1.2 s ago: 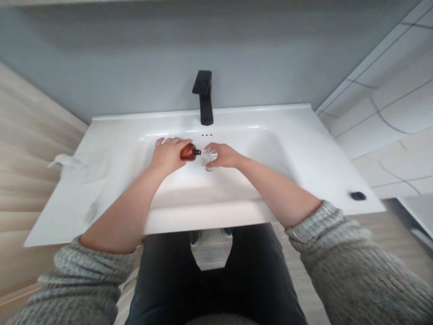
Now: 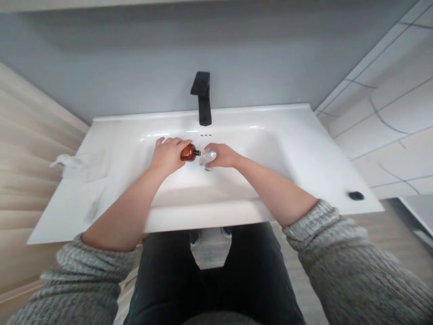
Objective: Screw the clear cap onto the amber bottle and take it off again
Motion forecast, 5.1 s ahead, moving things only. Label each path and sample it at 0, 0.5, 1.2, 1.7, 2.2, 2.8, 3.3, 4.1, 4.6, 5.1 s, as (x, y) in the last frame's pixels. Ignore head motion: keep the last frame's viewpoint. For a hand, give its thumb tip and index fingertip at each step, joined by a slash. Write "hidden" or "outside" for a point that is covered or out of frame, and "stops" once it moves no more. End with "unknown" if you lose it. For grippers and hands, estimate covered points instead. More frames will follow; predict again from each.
amber bottle: (185, 153) (185, 152) (186, 152) (186, 152) (187, 152) (187, 153) (187, 152) (187, 152) (185, 148) (181, 145)
left hand: (185, 158)/(191, 142) (185, 160)/(191, 142) (185, 159)/(191, 142) (185, 158)/(191, 142) (185, 158)/(191, 143) (186, 158)/(193, 142) (186, 159)/(193, 142) (185, 158)/(193, 142) (188, 158)/(188, 140) (190, 154)/(178, 134)

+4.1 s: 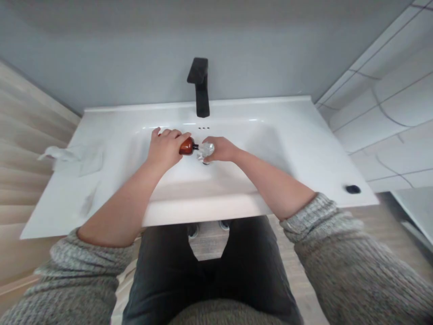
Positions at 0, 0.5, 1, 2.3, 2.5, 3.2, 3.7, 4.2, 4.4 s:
amber bottle: (184, 145) (182, 141) (174, 137) (175, 140) (175, 140) (143, 181) (201, 303) (287, 306) (290, 323)
clear square bottle: (206, 151) (205, 148) (205, 148) (314, 153) (317, 150) (314, 153) stops
white pump head: (87, 203) (87, 203) (87, 203) (87, 203) (87, 203) (87, 203) (87, 203) (77, 198) (76, 201)
left hand: (183, 151)/(190, 135) (185, 152)/(185, 132) (187, 148)/(175, 127) (189, 150)/(179, 128) (189, 150)/(179, 129) (182, 175)/(154, 140) (200, 253)/(179, 202) (85, 208)/(71, 200) (87, 207)/(84, 202)
right hand: (205, 161)/(203, 147) (204, 158)/(201, 143) (207, 161)/(203, 141) (308, 150)/(329, 146) (306, 151)/(329, 146) (302, 171)/(320, 151) (193, 259)/(205, 202) (238, 267)/(258, 211) (237, 274)/(255, 219)

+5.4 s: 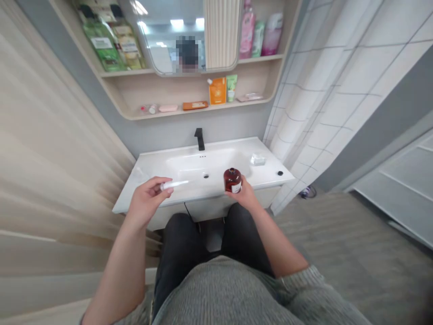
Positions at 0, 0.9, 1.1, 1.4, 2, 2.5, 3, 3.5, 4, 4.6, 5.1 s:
amber bottle: (233, 181) (198, 175) (161, 180) (146, 183) stops
clear square bottle: (258, 160) (258, 160) (258, 160) (258, 160) (258, 160) (258, 157) (231, 163) (198, 176) (197, 181) stops
white pump head: (169, 185) (127, 188) (110, 192) (100, 198) (139, 184) (157, 180) (165, 182) (178, 170) (189, 172) (194, 175) (196, 176)
left hand: (174, 189)/(171, 182) (131, 189)/(127, 184) (111, 192)/(109, 189) (99, 198)/(98, 196) (135, 183)/(137, 183) (154, 179)/(155, 179) (165, 179)/(164, 179) (178, 168)/(178, 171) (189, 170)/(188, 170) (194, 178)/(196, 173) (196, 178)/(195, 176)
right hand: (226, 192)/(234, 175) (194, 187)/(198, 170) (160, 193)/(163, 176) (144, 196)/(148, 179) (212, 170)/(214, 166) (250, 157)/(264, 152) (227, 168)/(235, 159) (195, 185)/(197, 172) (195, 189)/(195, 175) stops

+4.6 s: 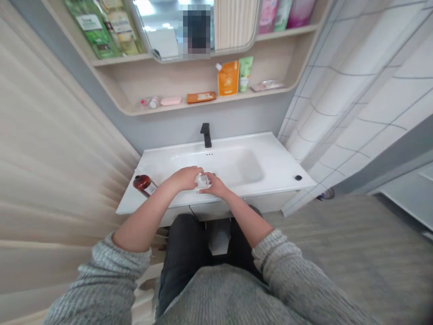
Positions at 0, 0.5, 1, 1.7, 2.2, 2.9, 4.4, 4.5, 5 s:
clear square bottle: (204, 183) (203, 185) (203, 185) (204, 185) (203, 186) (203, 185) (272, 151) (277, 149) (276, 150)
white pump head: (200, 177) (201, 178) (201, 178) (201, 179) (200, 177) (199, 179) (280, 145) (285, 143) (283, 144)
left hand: (199, 182)/(201, 176) (201, 181)/(200, 179) (202, 184)/(202, 176) (201, 181)/(199, 180) (206, 177)/(196, 175) (201, 181)/(196, 181) (191, 186)/(187, 190) stops

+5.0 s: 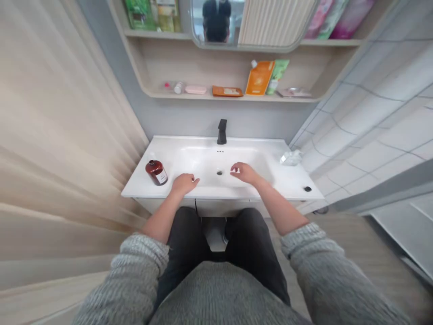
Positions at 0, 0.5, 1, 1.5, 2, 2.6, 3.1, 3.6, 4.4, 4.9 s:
left hand: (198, 179)/(194, 182) (185, 144)/(183, 140) (161, 146)/(153, 148) (217, 176)/(218, 173) (218, 172)/(214, 175) (218, 177)/(216, 174) stops
right hand: (233, 171)/(233, 170) (225, 178)/(224, 178) (226, 176)/(225, 177) (220, 186)/(220, 167) (215, 183)/(217, 172) stops

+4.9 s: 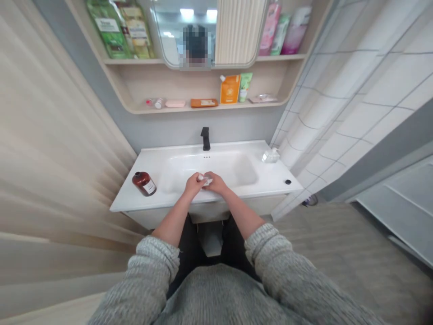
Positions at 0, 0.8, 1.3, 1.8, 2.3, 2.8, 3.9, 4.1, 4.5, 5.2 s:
white pump head: (201, 177) (198, 175) (198, 175) (196, 173) (197, 173) (195, 176) (120, 200) (126, 196) (125, 193) hidden
left hand: (205, 181)/(203, 179) (204, 176)/(198, 178) (202, 175)/(199, 177) (199, 173)/(199, 172) (200, 174)/(200, 172) (200, 178)/(199, 176) (126, 198)/(120, 201) (132, 196)/(128, 200) (129, 195)/(126, 195) (139, 184)/(123, 176)

